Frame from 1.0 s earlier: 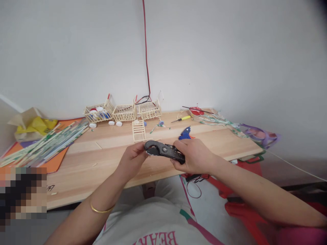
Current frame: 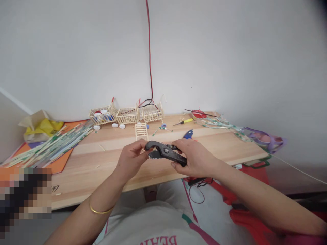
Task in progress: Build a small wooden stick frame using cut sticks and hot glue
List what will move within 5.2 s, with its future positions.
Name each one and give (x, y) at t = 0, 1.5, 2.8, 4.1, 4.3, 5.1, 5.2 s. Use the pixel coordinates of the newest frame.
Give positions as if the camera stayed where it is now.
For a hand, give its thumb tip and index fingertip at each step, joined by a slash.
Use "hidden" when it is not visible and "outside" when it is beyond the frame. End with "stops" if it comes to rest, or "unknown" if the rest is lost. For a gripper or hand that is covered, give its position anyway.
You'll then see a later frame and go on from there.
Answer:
black cutting pliers: (168, 152) (178, 129) (218, 138) (209, 137) stops
blue hot glue gun: (189, 135) (189, 135) (189, 135) (174, 133) (170, 134) (151, 138) (151, 138)
short wooden stick: (149, 151) (150, 147) (143, 146) (133, 132) (136, 132) (133, 133) (133, 133)
left hand: (154, 152)/(154, 151) (153, 149)/(152, 151) (144, 145)/(146, 147) (133, 134)/(135, 132) stops
right hand: (175, 163)/(172, 151) (178, 145)/(181, 146) (209, 139)/(222, 140) (170, 141)/(170, 142) unknown

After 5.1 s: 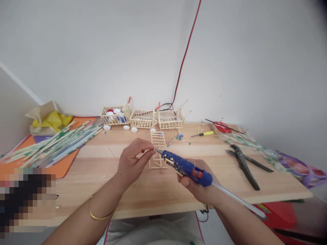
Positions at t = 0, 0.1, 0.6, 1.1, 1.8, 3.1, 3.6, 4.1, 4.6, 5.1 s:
blue hot glue gun: (185, 167) (185, 167) (186, 168) (184, 171) (176, 170) (202, 151) (204, 150) stops
short wooden stick: (154, 149) (154, 149) (154, 150) (144, 144) (143, 145) (150, 146) (152, 156) (157, 150) (158, 156) (157, 156)
left hand: (155, 152)/(156, 150) (155, 152)/(157, 150) (154, 153)/(156, 150) (144, 140)/(143, 145) (142, 141)/(142, 145) (153, 153)/(150, 143) (157, 166)/(155, 148) (151, 149)/(149, 155) (155, 155)/(154, 161) (155, 155)/(153, 162)
right hand: (181, 180)/(184, 183) (180, 181)/(186, 184) (179, 180)/(188, 183) (178, 186)/(181, 183) (166, 185)/(175, 183) (192, 154)/(189, 148) (158, 164)/(156, 164) (168, 152)/(167, 155) (165, 155)/(166, 159) (165, 155)/(166, 159)

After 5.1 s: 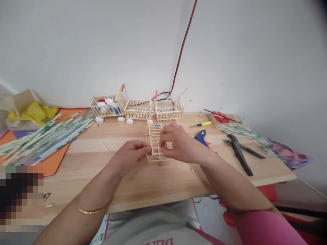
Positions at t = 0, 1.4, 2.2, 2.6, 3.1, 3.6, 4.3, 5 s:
short wooden stick: (156, 149) (163, 147) (161, 146) (160, 146) (160, 147) (160, 147) (158, 147) (157, 146)
left hand: (154, 148)/(151, 155) (164, 145)/(164, 143) (162, 143)/(162, 144) (161, 143)/(162, 143) (163, 144)/(163, 144) (163, 145)/(163, 145) (163, 145)/(160, 148) (160, 143)/(155, 146)
right hand: (164, 148)/(165, 151) (167, 146)/(167, 150) (172, 139)/(168, 150) (164, 143)/(166, 149) (163, 146)/(167, 148) (163, 145)/(169, 148) (165, 145)/(168, 150) (160, 141)/(160, 140)

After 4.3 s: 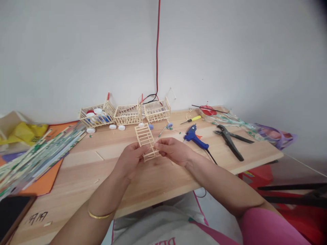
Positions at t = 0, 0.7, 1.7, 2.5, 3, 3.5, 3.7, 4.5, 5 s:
ladder-like wooden stick frame: (146, 142) (144, 141) (146, 143) (145, 144) (145, 144) (141, 139) (140, 137) (131, 130) (151, 146)
clear and green plastic wrapper: (167, 127) (167, 127) (167, 127) (167, 127) (164, 132) (162, 135) hidden hidden hidden
left hand: (153, 146)/(151, 148) (150, 144)/(147, 148) (143, 150)/(144, 151) (115, 131)/(113, 147) (138, 161)/(129, 128) unknown
right hand: (154, 145)/(159, 150) (150, 142)/(151, 141) (154, 134)/(147, 144) (170, 116)/(171, 120) (162, 139)/(156, 137) (165, 135)/(167, 138) (160, 141)/(157, 139) (164, 140)/(164, 145) (164, 133)/(159, 126)

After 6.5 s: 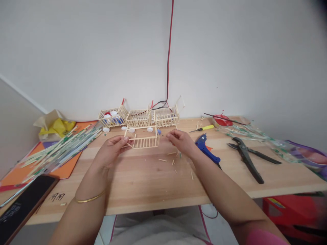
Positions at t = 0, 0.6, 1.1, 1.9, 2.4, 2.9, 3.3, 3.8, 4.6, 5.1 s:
ladder-like wooden stick frame: (142, 138) (142, 141) (134, 139) (141, 163) (144, 160) stops
clear and green plastic wrapper: (176, 148) (174, 150) (201, 135) (191, 153) (163, 144) (163, 142) (163, 142) (160, 142) stops
short wooden stick: hidden hidden hidden hidden hidden hidden hidden hidden (169, 146) (169, 137)
left hand: (131, 138)/(132, 141) (131, 138)/(132, 142) (117, 133)/(118, 136) (134, 143)/(131, 152) (129, 135)/(137, 141) (113, 129)/(121, 138) (114, 130)/(121, 139) (115, 130)/(121, 139) (114, 129)/(119, 138) (112, 128)/(117, 138)
right hand: (167, 137)/(168, 140) (170, 136)/(171, 140) (221, 114)/(217, 124) (179, 136)/(179, 141) (167, 149)/(167, 152) (169, 151)/(169, 153) (168, 151)/(169, 153) (165, 154)/(170, 157) (168, 145)/(163, 147) (170, 139)/(168, 143)

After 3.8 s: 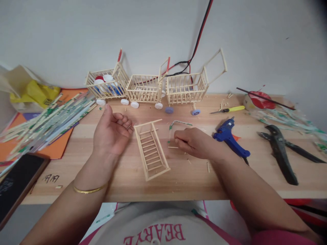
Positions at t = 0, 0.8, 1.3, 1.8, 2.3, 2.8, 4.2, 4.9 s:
clear and green plastic wrapper: (174, 127) (173, 126) (176, 125) (179, 145) (189, 126) (205, 108) (191, 116) (193, 127)
short wooden stick: hidden (185, 132) (188, 119) (192, 117) (197, 115) (189, 122) (121, 120) (109, 107)
left hand: (107, 105)/(118, 118) (105, 103)/(115, 117) (102, 100)/(112, 117) (101, 103)/(110, 115) (104, 100)/(111, 114) (155, 128)/(159, 114) (123, 121)/(122, 121) (109, 107)/(113, 114)
right hand: (179, 142)/(185, 146) (184, 131)/(176, 133) (189, 123)/(184, 128) (186, 140)/(186, 137) (197, 119)/(197, 116) (196, 121)/(195, 125) (156, 124)/(154, 127) (189, 137)/(188, 138)

